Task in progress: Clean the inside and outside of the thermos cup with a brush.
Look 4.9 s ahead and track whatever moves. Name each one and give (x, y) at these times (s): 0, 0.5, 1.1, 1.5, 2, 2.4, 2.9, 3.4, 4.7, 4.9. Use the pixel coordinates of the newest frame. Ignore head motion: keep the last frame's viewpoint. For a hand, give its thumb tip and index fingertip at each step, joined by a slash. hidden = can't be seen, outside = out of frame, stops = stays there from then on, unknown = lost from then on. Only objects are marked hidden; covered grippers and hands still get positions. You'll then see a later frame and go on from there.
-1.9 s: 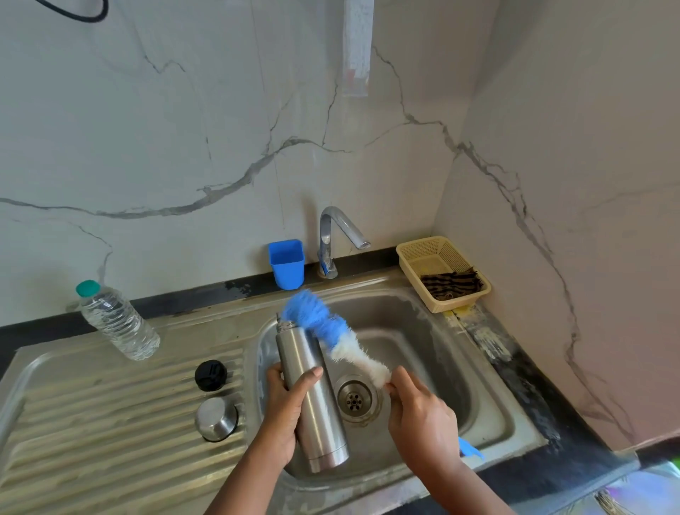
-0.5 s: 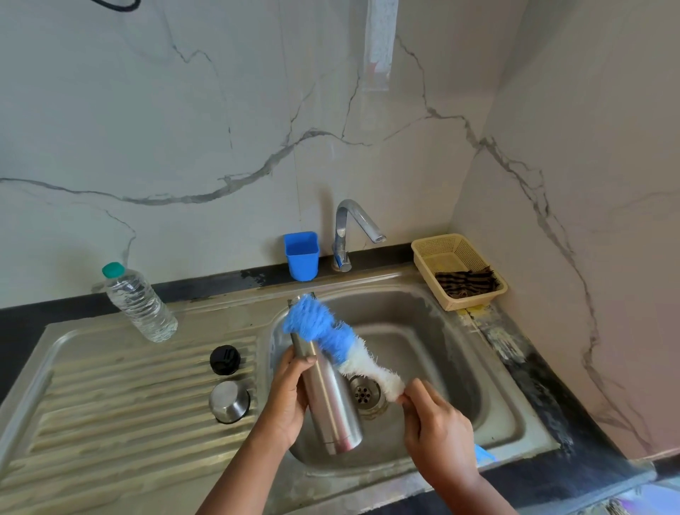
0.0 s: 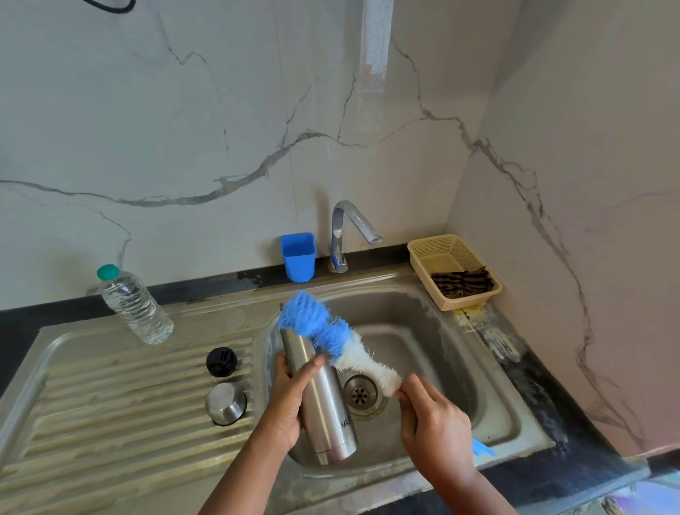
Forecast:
stainless steel thermos: (320, 391) (320, 392) (315, 387) (312, 390) (314, 392) (312, 388) (316, 371) (301, 364) (293, 363) (299, 367)
blue and white bottle brush: (374, 371) (378, 370) (386, 363) (385, 364) (376, 377) (379, 303) (325, 233) (338, 233) (338, 306) (340, 322)
left hand: (326, 365)/(309, 347) (320, 369)/(314, 346) (305, 365)/(309, 349) (304, 363)/(315, 348) (300, 365)/(312, 354) (322, 368)/(299, 344) (331, 385)/(306, 345) (307, 370)/(274, 342) (297, 370)/(263, 347) (304, 373)/(271, 351)
right hand: (407, 394)/(411, 400) (411, 394)/(415, 402) (413, 391)/(421, 401) (416, 388)/(422, 399) (408, 399)/(413, 405) (413, 335)/(413, 326) (341, 238)/(338, 224) (359, 237)/(352, 220) (351, 326)/(359, 308) (331, 393)/(333, 337)

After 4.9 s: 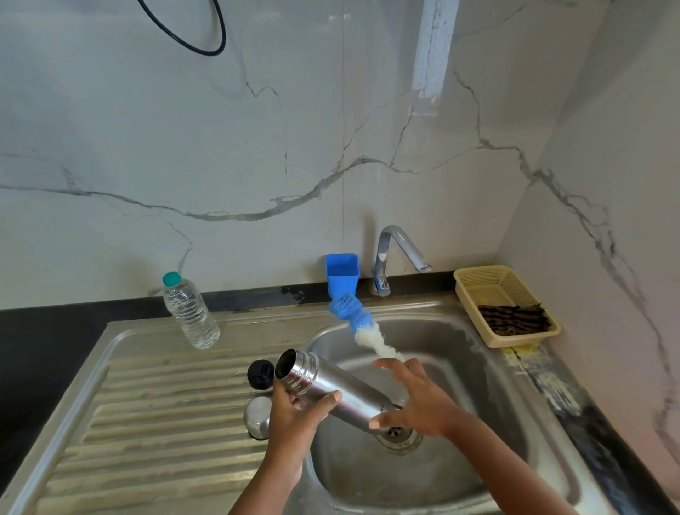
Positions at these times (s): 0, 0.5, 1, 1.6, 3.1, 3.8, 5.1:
stainless steel thermos: (338, 392) (367, 395) (381, 405) (405, 401) (358, 344) (367, 367) (389, 425)
blue and white bottle brush: (382, 349) (389, 353) (394, 359) (431, 350) (457, 386) (459, 388) (430, 342)
left hand: (343, 399)/(312, 371) (336, 384)/(316, 361) (366, 402)/(350, 394) (362, 394)/(358, 393) (305, 365)/(313, 367) (336, 389)/(324, 373) (362, 459)/(364, 421)
right hand: (369, 424)/(374, 364) (396, 430)/(392, 376) (419, 431)/(407, 388) (436, 413)/(437, 380) (482, 425)/(471, 388) (483, 421)/(468, 388) (424, 434)/(409, 362)

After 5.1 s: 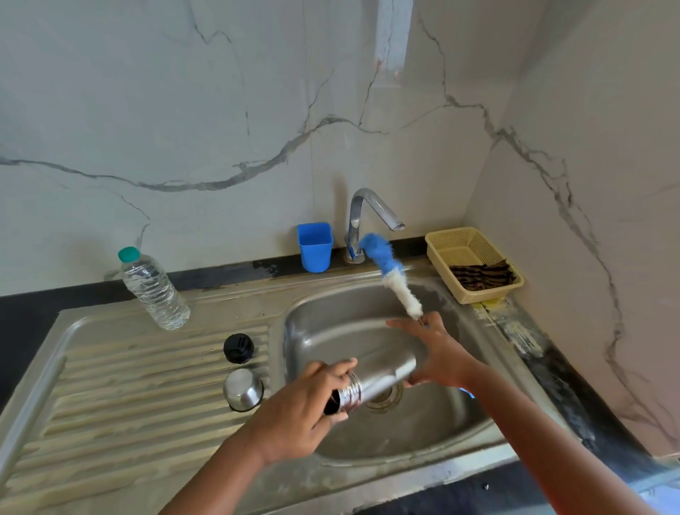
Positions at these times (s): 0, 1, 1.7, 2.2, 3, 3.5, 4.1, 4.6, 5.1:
stainless steel thermos: (372, 379) (359, 363) (334, 327) (336, 324) (333, 317) (334, 314) (330, 303) (342, 330) (337, 341)
blue and white bottle brush: (407, 299) (375, 323) (378, 373) (404, 361) (448, 347) (456, 341) (427, 370) (427, 343) (417, 355)
left hand: (347, 412)/(347, 377) (319, 362)/(324, 373) (289, 360)/(291, 357) (285, 355)/(285, 351) (283, 354)/(282, 349) (285, 354)/(285, 352) (278, 346)/(278, 344) (297, 356)/(293, 343) (300, 364)/(299, 343)
right hand: (405, 386)/(388, 320) (396, 382)/(393, 351) (408, 388)/(396, 365) (440, 381)/(421, 358) (470, 375)/(462, 351) (479, 374)/(469, 349) (454, 405)/(442, 377) (454, 379)/(440, 350) (448, 387)/(431, 359)

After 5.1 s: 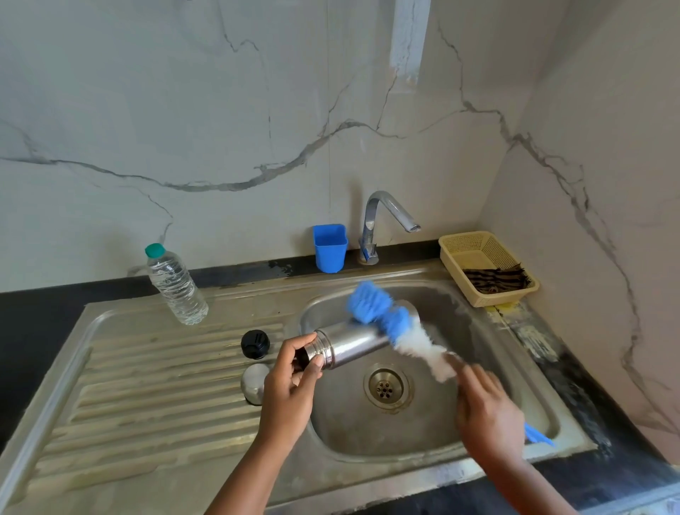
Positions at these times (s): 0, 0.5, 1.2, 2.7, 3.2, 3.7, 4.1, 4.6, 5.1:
stainless steel thermos: (354, 338) (361, 343) (375, 369) (364, 356) (340, 332) (346, 313) (356, 309) (350, 312) (352, 326)
blue and white bottle brush: (431, 355) (415, 369) (413, 313) (405, 310) (419, 345) (438, 331) (434, 353) (455, 343) (454, 339)
left hand: (317, 359)/(317, 338) (332, 365)/(330, 346) (347, 382)/(358, 368) (330, 379)/(325, 374) (309, 357)/(305, 351) (304, 345)/(307, 344) (307, 345)/(313, 344) (304, 347)/(310, 348) (323, 361)/(312, 333)
right hand: (462, 387)/(446, 359) (450, 398)/(430, 371) (408, 393)/(397, 335) (414, 358)/(421, 346) (450, 362)/(439, 352) (464, 356)/(454, 334) (462, 372)/(445, 349) (479, 372)/(467, 347) (479, 372)/(469, 342)

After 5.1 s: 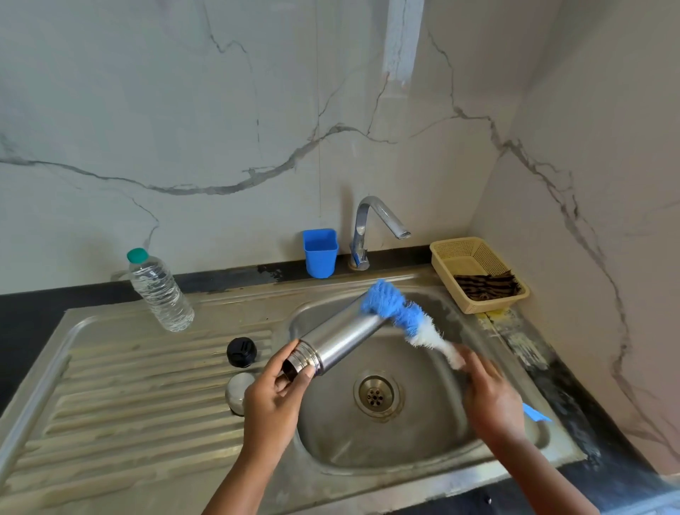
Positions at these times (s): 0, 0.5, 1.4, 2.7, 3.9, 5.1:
stainless steel thermos: (340, 334) (344, 344) (377, 395) (318, 324) (340, 325) (318, 329)
blue and white bottle brush: (444, 347) (427, 343) (367, 348) (390, 369) (391, 368) (431, 350)
left hand: (309, 371)/(298, 342) (317, 380)/(317, 345) (320, 422)/(365, 415) (282, 354)/(280, 355) (296, 372)/(285, 345) (259, 368)/(265, 357)
right hand: (469, 380)/(459, 350) (454, 366)/(439, 338) (378, 420)/(364, 363) (410, 383)/(398, 352) (413, 390)/(400, 354) (443, 377)/(440, 348)

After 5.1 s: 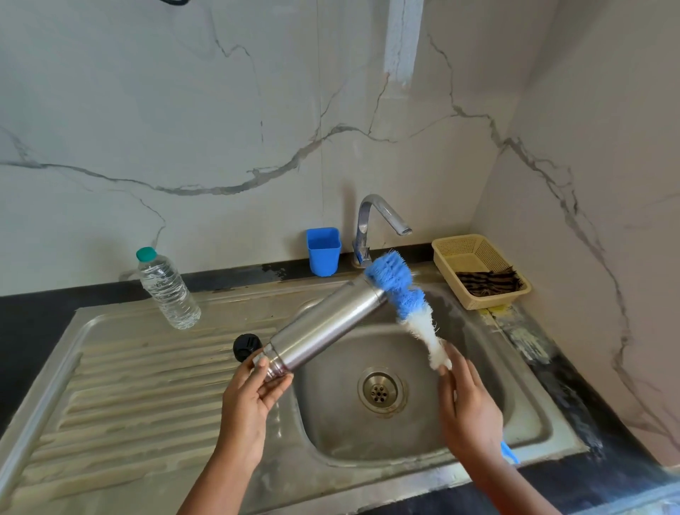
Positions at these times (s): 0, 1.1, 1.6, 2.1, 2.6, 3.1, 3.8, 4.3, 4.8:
stainless steel thermos: (322, 324) (308, 337) (307, 331) (321, 334) (337, 330) (360, 323) (367, 324) (364, 312) (374, 315)
blue and white bottle brush: (432, 343) (424, 357) (424, 358) (431, 356) (440, 352) (465, 352) (476, 355) (442, 361) (423, 365)
left hand: (265, 362)/(270, 351) (243, 370)/(254, 365) (243, 364)/(257, 360) (256, 366)/(269, 360) (274, 362)/(282, 357) (298, 356)/(305, 347) (306, 354)/(313, 343) (315, 339)/(320, 337) (324, 345)/(324, 337)
right hand: (445, 369)/(442, 342) (447, 376)/(425, 360) (449, 378)/(428, 370) (454, 375)/(434, 374) (463, 371)/(446, 376) (491, 371)/(473, 371) (500, 370)/(487, 378) (463, 382)/(451, 361) (447, 382)/(434, 358)

